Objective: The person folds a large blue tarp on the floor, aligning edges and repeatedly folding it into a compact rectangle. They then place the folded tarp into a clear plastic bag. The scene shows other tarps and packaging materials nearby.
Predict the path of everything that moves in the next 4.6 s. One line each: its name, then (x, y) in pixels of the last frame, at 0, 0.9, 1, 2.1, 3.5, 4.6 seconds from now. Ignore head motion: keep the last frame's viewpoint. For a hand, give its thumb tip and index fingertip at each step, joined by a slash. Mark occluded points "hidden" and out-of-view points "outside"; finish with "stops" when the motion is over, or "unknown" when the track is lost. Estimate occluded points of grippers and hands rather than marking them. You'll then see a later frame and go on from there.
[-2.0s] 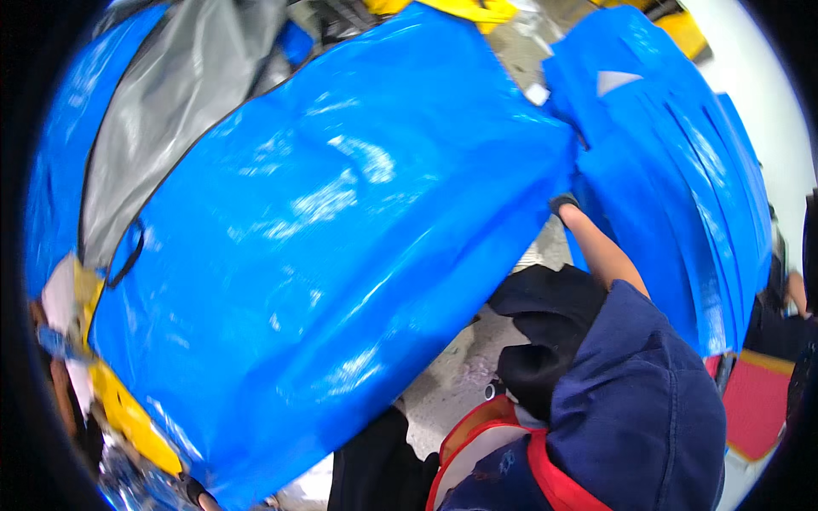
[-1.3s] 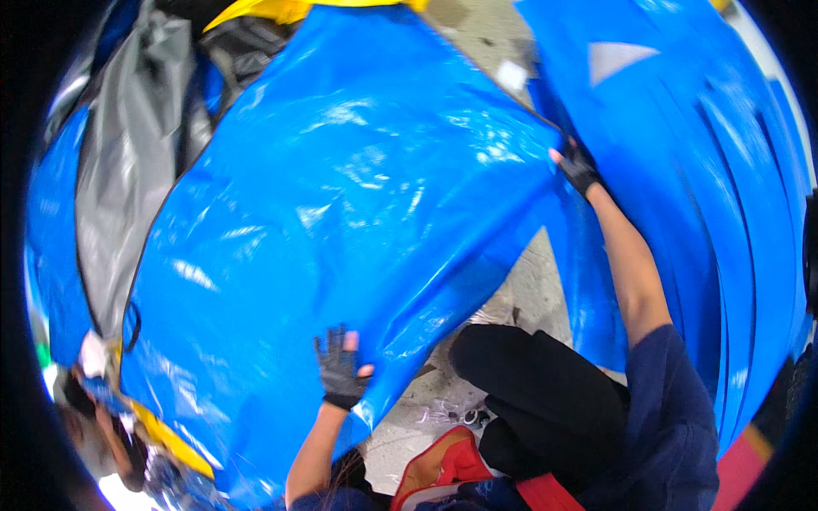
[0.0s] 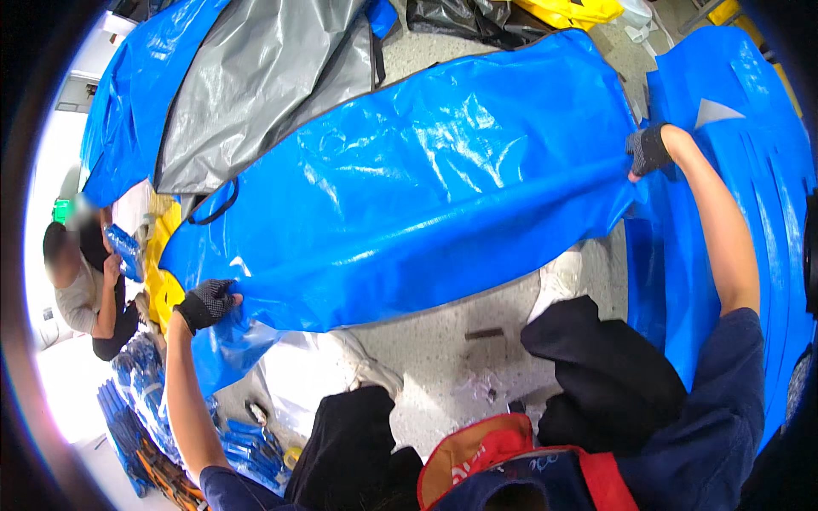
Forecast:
large blue tarp with dark trim: (409, 198) (394, 235) (394, 234) (389, 267) (295, 425) outside
left hand: (241, 297)/(231, 286) (418, 279)/(430, 247) (422, 282)/(435, 251) (427, 410)/(429, 376) (140, 400)/(151, 372) unknown
right hand: (632, 180)/(640, 162) (580, 321)/(564, 320) (579, 304)/(562, 301) (692, 223)/(667, 224) (481, 223)/(473, 132) unknown

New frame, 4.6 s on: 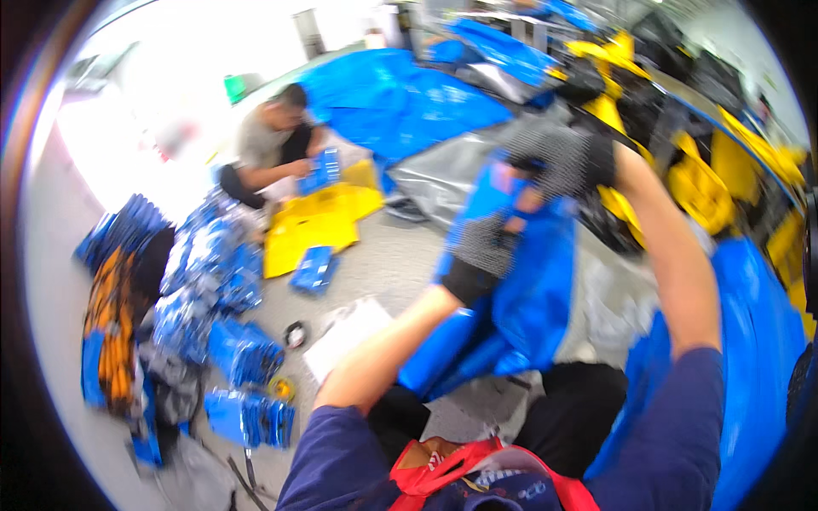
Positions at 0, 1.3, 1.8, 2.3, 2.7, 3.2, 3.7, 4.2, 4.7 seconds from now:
large blue tarp with dark trim: (511, 294) (558, 236) (529, 218) (559, 116) (498, 235) (484, 270) (485, 286) (524, 292) (492, 273)
left hand: (522, 221)/(516, 215) (461, 233)/(447, 209) (392, 253)/(381, 224) (311, 106)/(301, 82) (373, 289)/(362, 291) (533, 364)/(513, 332) (506, 379)/(506, 372) (504, 395)/(506, 387) (428, 277)/(438, 288)

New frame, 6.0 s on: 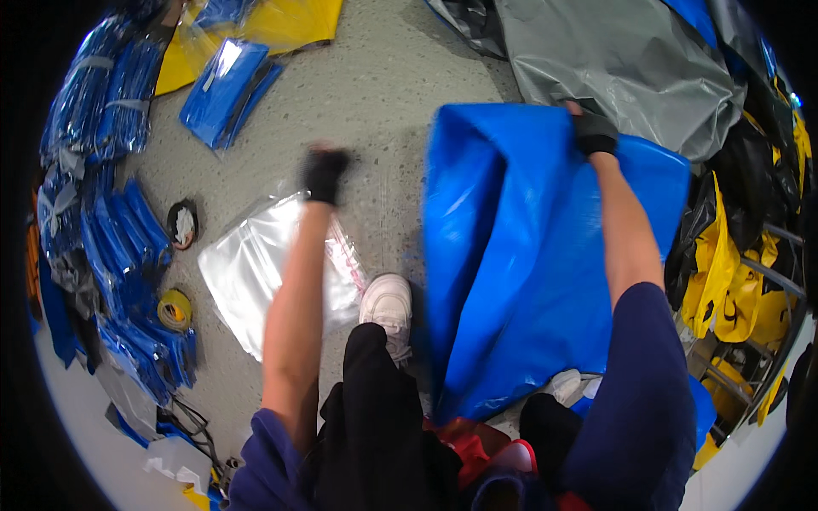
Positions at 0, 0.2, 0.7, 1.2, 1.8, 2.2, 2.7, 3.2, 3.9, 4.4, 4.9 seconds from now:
large blue tarp with dark trim: (537, 249) (552, 248) (565, 255) (569, 241) (556, 244) (553, 250) (560, 247) (558, 247) (564, 286) (525, 297) (565, 293)
left hand: (343, 139)/(359, 150) (321, 164)/(330, 167) (470, 185)/(466, 164) (435, 147)/(440, 138) (372, 139)/(379, 138) (390, 120)/(408, 142) (420, 98)/(431, 124) (405, 110)/(392, 109) (471, 258)/(498, 222) (397, 387)/(437, 375) (450, 348)/(452, 320)
right hand: (576, 109)/(582, 117) (598, 106)/(615, 106) (566, 152)/(568, 148) (527, 170)/(526, 165) (683, 172)/(689, 175) (684, 182)/(683, 193) (670, 170)/(676, 176) (643, 220)/(651, 215) (614, 351)/(623, 362) (605, 360)/(598, 363) (576, 370)/(561, 376)

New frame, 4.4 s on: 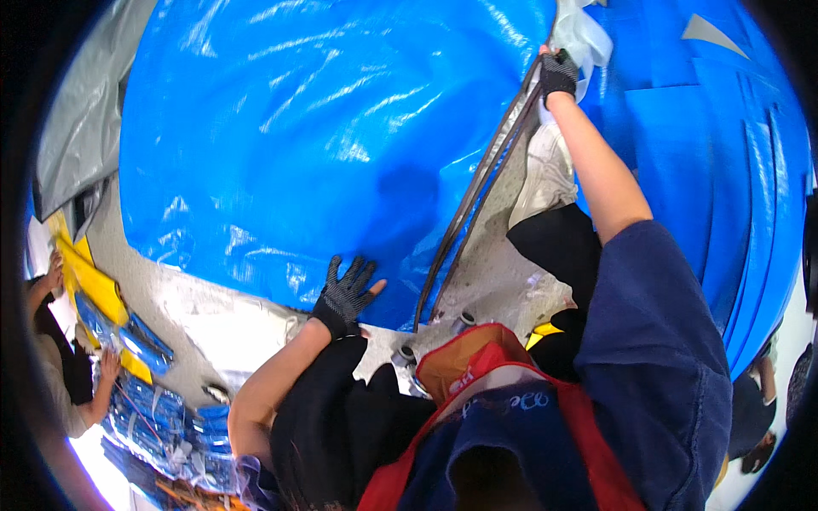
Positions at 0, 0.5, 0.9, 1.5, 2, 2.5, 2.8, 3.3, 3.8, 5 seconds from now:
large blue tarp with dark trim: (326, 153) (329, 101) (333, 130) (328, 123) (357, 63) (249, 168) (242, 162) (233, 168) (229, 162) (219, 147)
left hand: (368, 328)/(383, 283) (319, 284)/(315, 251) (367, 298)/(381, 284) (401, 291)/(421, 267) (272, 223)/(271, 214) (176, 231)/(177, 227) (185, 229)/(185, 224) (185, 233)/(205, 226) (157, 225)/(175, 172) (181, 232)/(184, 216)
right hand: (539, 43)/(544, 53) (506, 101)/(517, 118) (518, 108)/(536, 122) (462, 203)/(479, 206) (483, 250)/(497, 242) (174, 177)/(164, 173) (159, 172)/(164, 164) (148, 157)/(155, 146) (141, 148)/(150, 135) (162, 247)/(157, 232)

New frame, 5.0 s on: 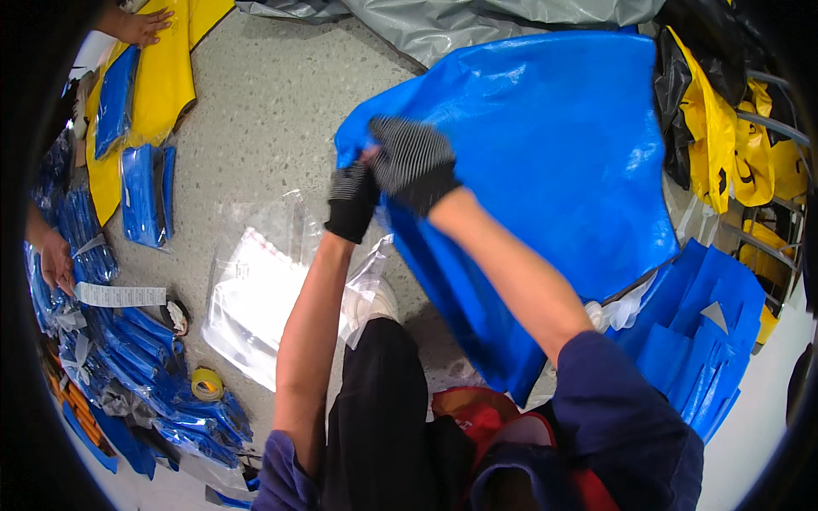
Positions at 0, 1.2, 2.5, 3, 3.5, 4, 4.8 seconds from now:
large blue tarp with dark trim: (524, 185) (543, 206) (599, 234) (657, 295) (604, 263) (614, 260) (555, 255)
left hand: (359, 161)/(367, 150) (455, 324)/(482, 322) (528, 330)/(500, 316) (634, 352)/(642, 280) (624, 396)/(642, 360) (725, 161)/(705, 136) (104, 178)/(110, 174)
right hand: (365, 160)/(368, 140) (538, 320)/(538, 324) (562, 311)/(557, 308) (661, 315)/(667, 287) (694, 299)/(697, 275) (639, 321)/(639, 315) (687, 342)/(693, 336)

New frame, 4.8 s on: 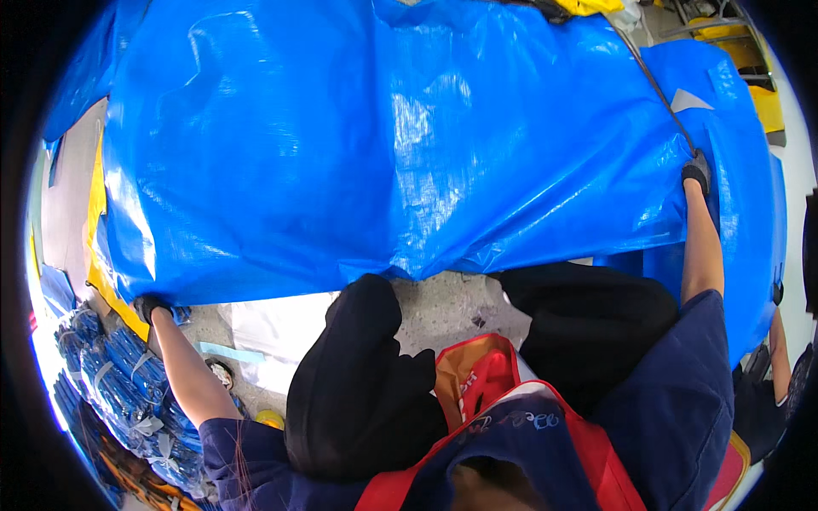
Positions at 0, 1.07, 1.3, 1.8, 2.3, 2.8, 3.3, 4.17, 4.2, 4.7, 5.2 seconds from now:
large blue tarp with dark trim: (390, 147) (432, 184) (422, 184) (420, 156) (318, 109) (249, 166) (262, 157) (355, 132) (370, 128) (394, 138) (389, 127)
left hand: (140, 290)/(144, 288) (386, 268)/(407, 257) (386, 273)/(408, 261) (455, 277)/(459, 241) (455, 266)/(462, 234) (327, 262)/(338, 250) (194, 234)/(200, 238) (228, 258)/(234, 244) (238, 258)/(243, 246) (256, 253)/(263, 266) (253, 252)/(261, 248)
right hand: (701, 159)/(704, 151) (511, 285)/(506, 282) (508, 292)/(495, 278) (633, 240)/(627, 243) (326, 276)/(315, 260) (223, 251)/(210, 241) (231, 254)/(221, 225) (541, 144)/(550, 145) (549, 142)/(562, 144) (521, 210)/(534, 187) (457, 223)/(474, 174)

